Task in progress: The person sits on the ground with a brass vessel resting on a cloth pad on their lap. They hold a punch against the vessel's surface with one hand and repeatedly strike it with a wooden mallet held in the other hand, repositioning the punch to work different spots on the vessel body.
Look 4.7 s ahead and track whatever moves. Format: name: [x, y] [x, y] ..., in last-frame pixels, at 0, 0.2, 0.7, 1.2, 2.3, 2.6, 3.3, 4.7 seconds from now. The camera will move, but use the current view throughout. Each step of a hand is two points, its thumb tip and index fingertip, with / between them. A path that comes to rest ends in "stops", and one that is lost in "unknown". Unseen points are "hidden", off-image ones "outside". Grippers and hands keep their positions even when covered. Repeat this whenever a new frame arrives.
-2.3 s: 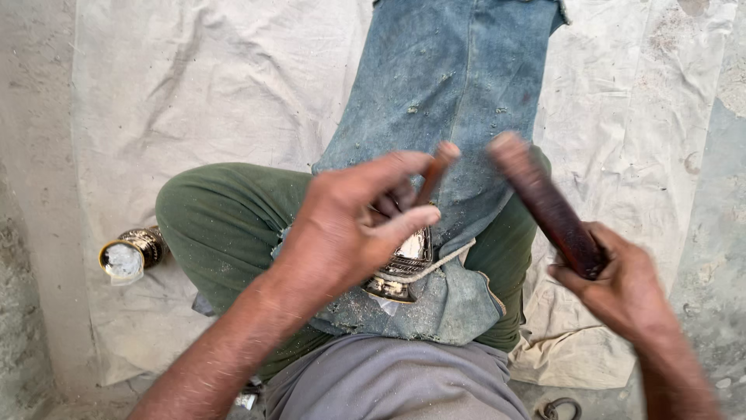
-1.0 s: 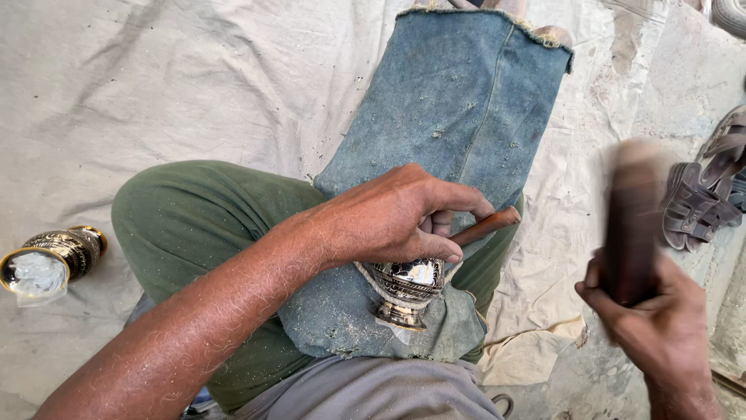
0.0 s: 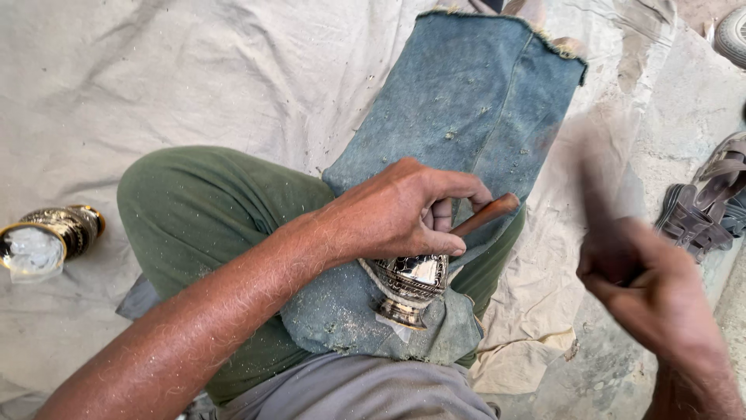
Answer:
dark wooden mallet stick: [604, 210] [675, 189] [652, 181] [635, 188] [592, 181] [579, 185] [575, 199] [692, 180]
small brown-handled punch: [480, 219] [480, 217] [473, 209] [468, 204] [460, 200] [459, 201] [458, 204] [458, 193]
left hand: [459, 253]/[487, 205] [463, 250]/[490, 200] [459, 245]/[483, 194] [457, 243]/[480, 189] [448, 237]/[466, 177] [446, 238]/[464, 182] [448, 236]/[468, 182] [446, 231]/[457, 184]
right hand: [573, 281]/[585, 261] [591, 242]/[616, 213] [589, 242]/[616, 209] [587, 247]/[605, 223] [604, 217]/[606, 213] [614, 245]/[615, 221] [618, 252]/[616, 225] [603, 207]/[621, 193]

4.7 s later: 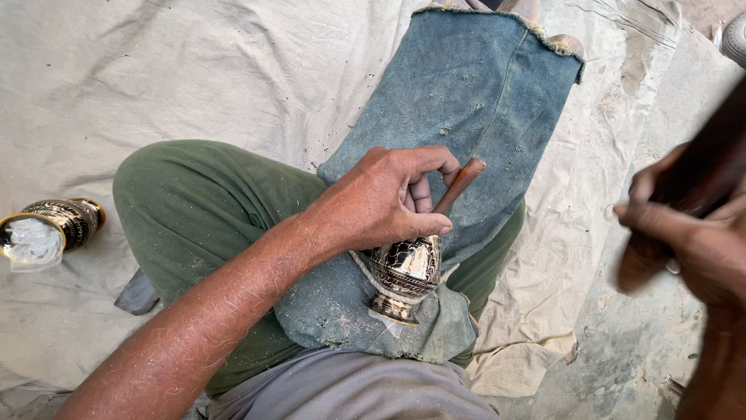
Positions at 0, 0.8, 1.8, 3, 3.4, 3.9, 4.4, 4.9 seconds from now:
dark wooden mallet stick: [694, 181] [626, 157] [491, 238] [567, 333] [612, 324] [557, 297] [549, 285] [557, 275]
small brown-handled punch: [455, 191] [456, 191] [399, 216] [465, 272] [464, 256] [468, 263] [467, 259] [464, 254]
left hand: [443, 229]/[454, 182] [444, 229]/[463, 180] [399, 253]/[398, 211] [436, 297]/[478, 265] [435, 285]/[461, 250] [441, 294]/[486, 253] [442, 293]/[477, 250] [439, 287]/[475, 245]
right hand: [603, 207]/[621, 194] [621, 234]/[635, 214] [455, 288]/[461, 260] [498, 345]/[518, 341] [539, 349]/[570, 330] [524, 327]/[542, 314] [528, 320]/[544, 302] [524, 304]/[541, 293]

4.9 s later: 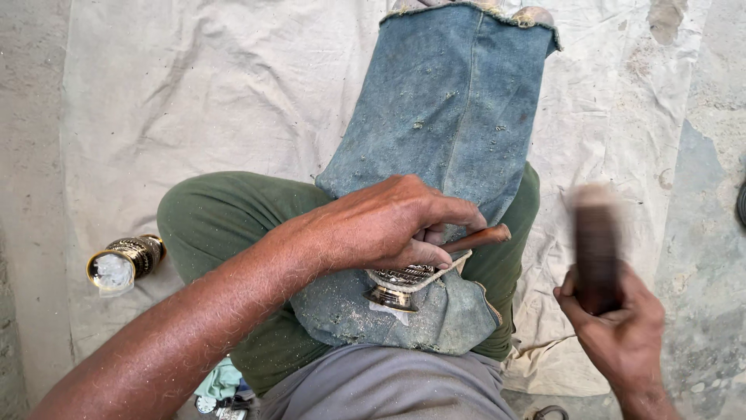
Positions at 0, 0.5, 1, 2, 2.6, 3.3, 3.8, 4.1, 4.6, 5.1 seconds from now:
dark wooden mallet stick: [597, 254] [633, 252] [672, 255] [493, 110] [492, 89] [532, 66] [589, 77] [577, 66] [570, 78] [469, 135]
small brown-handled punch: [470, 241] [469, 240] [474, 239] [389, 193] [386, 192] [380, 188] stops
left hand: [448, 277]/[480, 231] [449, 275]/[488, 226] [447, 274]/[487, 225] [404, 221]/[387, 184] [402, 221]/[384, 184] [398, 217]/[382, 181] [395, 217]/[379, 185] stops
right hand: [564, 290]/[581, 276] [582, 292]/[597, 274] [590, 292]/[608, 270] [557, 144]/[552, 111] [564, 150]/[538, 120] [534, 117]/[523, 79] [537, 85]/[538, 57] [536, 110]/[529, 79] [527, 117]/[530, 68] [561, 145]/[537, 119]

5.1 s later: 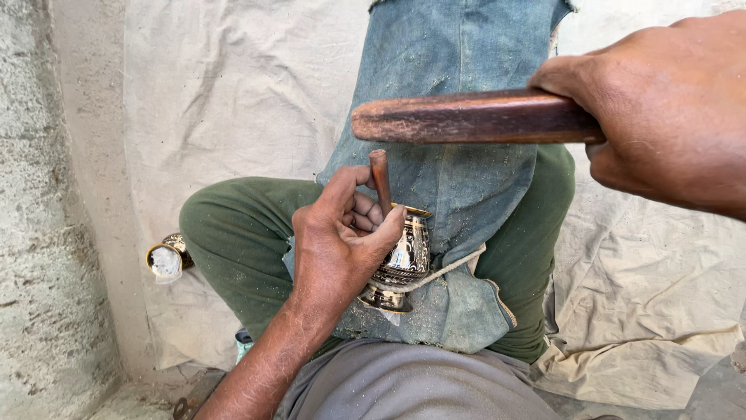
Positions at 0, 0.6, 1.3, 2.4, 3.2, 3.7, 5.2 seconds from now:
dark wooden mallet stick: [484, 119] [613, 50] [639, 44] [599, 175] [675, 136] [622, 50] [484, 236]
small brown-handled punch: [382, 187] [383, 186] [383, 189] [454, 211] [383, 189] [393, 195] [364, 175]
left hand: [399, 212]/[385, 182] [401, 212]/[385, 179] [399, 212]/[382, 194] [438, 248]/[451, 205] [405, 217]/[385, 193] [413, 224]/[389, 208] [392, 197]/[377, 175]
right hand: [594, 123]/[564, 95] [542, 82]/[548, 18] [543, 63]/[555, 33] [574, 244]/[590, 235] [585, 180]/[622, 119] [570, 106]/[565, 41] [452, 295]/[459, 251]

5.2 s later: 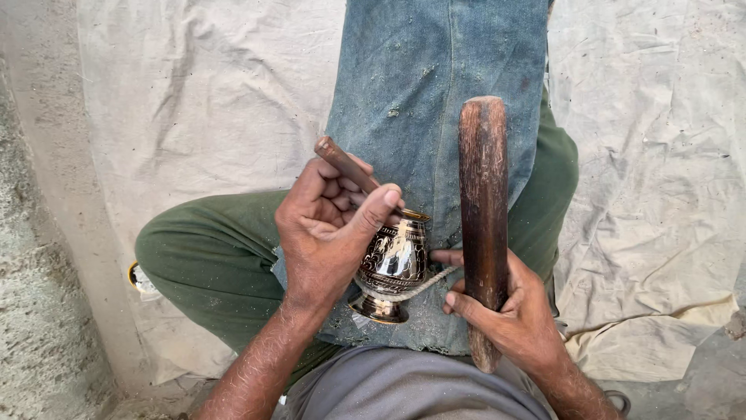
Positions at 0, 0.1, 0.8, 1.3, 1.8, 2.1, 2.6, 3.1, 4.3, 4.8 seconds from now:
dark wooden mallet stick: [484, 228] [482, 228] [642, 161] [586, 105] [519, 122] [524, 133] [655, 67] [508, 135] [667, 64] [510, 141]
small brown-handled punch: [356, 174] [356, 169] [406, 188] [410, 188] [404, 186] [401, 188] [400, 185] [394, 186] stops
left hand: [386, 195]/[368, 173] [385, 191]/[372, 169] [418, 227]/[408, 193] [416, 228]/[407, 174] [412, 225]/[401, 172] [412, 221]/[399, 176] [410, 220]/[397, 171] [405, 216]/[390, 171] [406, 217]/[388, 177] [407, 216]/[390, 181]
right hand: [455, 291]/[459, 245] [448, 294]/[452, 246] [545, 259]/[561, 200] [589, 190]/[597, 154] [599, 173]/[579, 147] [613, 172]/[584, 129] [585, 145]/[590, 94] [591, 157]/[571, 121] [577, 134]/[584, 62] [608, 158]/[586, 123]

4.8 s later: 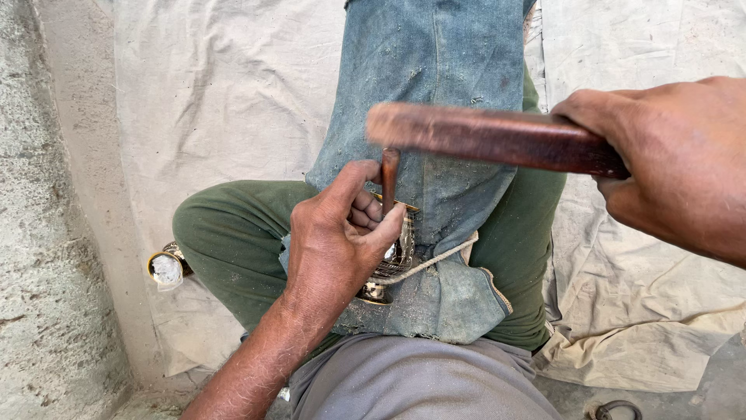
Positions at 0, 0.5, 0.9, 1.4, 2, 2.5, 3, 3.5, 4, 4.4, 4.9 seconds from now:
dark wooden mallet stick: [501, 140] [635, 71] [509, 135] [597, 91] [506, 135] [503, 234] [619, 238] [596, 250] [618, 236] [587, 223] [570, 212]
small brown-handled punch: [388, 184] [390, 183] [383, 188] [383, 192] [343, 166] [388, 154] [464, 215] [469, 225] [468, 216] [466, 212] [468, 204]
left hand: [402, 210]/[385, 177] [401, 212]/[384, 174] [397, 210]/[377, 181] [400, 218]/[376, 192] [381, 188]/[353, 174] [410, 169]/[397, 142] [436, 249]/[451, 215] [437, 257]/[470, 212] [441, 249]/[464, 208] [446, 246]/[467, 205] [443, 234]/[461, 200]
right hand: [593, 155]/[572, 123] [570, 140]/[572, 92] [610, 171]/[587, 130] [545, 162]/[564, 114] [519, 240]/[526, 202] [460, 296]/[469, 264] [552, 290]/[570, 270] [557, 292]/[566, 280] [562, 284]/[573, 265] [562, 273]/[575, 249] [573, 257]/[576, 234]

